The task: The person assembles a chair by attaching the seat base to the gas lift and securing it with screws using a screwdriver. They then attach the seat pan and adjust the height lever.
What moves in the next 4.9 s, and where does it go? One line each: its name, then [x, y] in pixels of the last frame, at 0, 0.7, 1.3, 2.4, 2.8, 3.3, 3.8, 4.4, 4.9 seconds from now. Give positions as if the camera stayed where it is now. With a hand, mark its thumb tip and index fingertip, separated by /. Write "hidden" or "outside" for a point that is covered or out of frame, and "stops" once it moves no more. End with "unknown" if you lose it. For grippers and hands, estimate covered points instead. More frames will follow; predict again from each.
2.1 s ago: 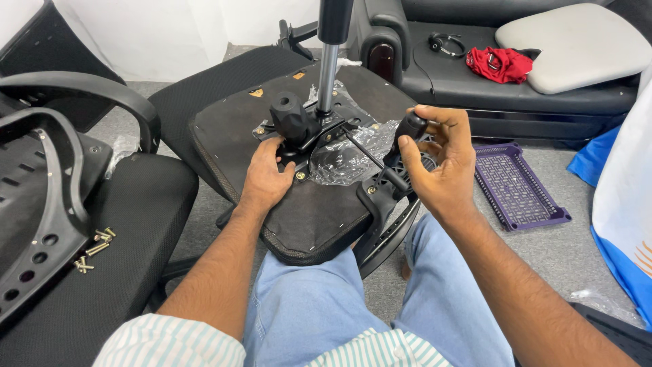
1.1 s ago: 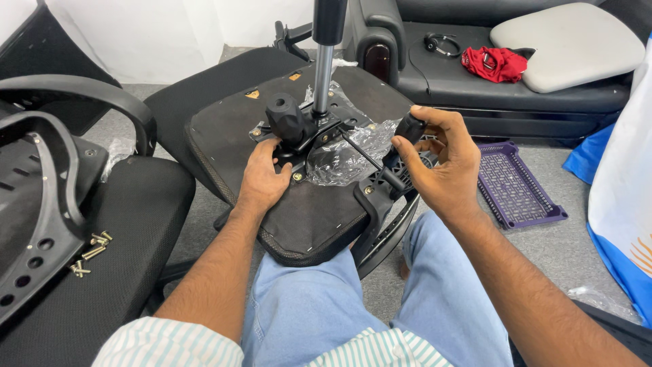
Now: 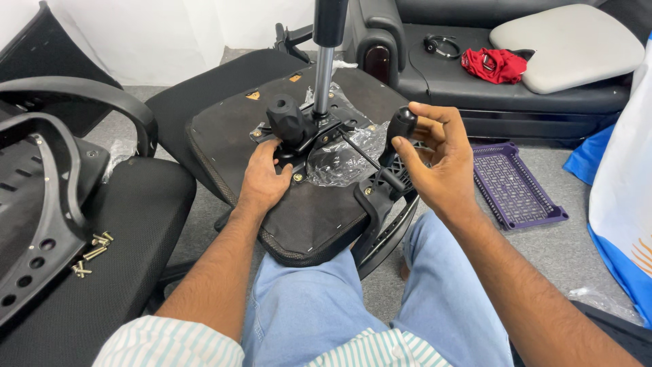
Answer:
right hand: [394, 143]/[416, 109] [386, 137]/[410, 103] [390, 143]/[416, 103] [388, 142]/[396, 104] [380, 140]/[402, 103] [397, 142]/[413, 102] [381, 144]/[404, 101] [385, 140]/[395, 104] [393, 139]/[410, 104]

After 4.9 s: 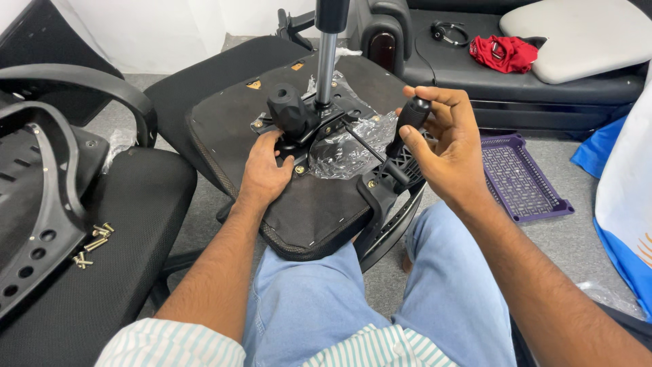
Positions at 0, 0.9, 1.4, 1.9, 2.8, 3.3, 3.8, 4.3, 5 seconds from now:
right hand: [401, 131]/[420, 93] [394, 131]/[410, 90] [389, 129]/[412, 88] [404, 128]/[409, 83] [397, 133]/[405, 88] [400, 135]/[407, 90] [395, 137]/[400, 96] [394, 133]/[411, 93] [410, 137]/[417, 94]

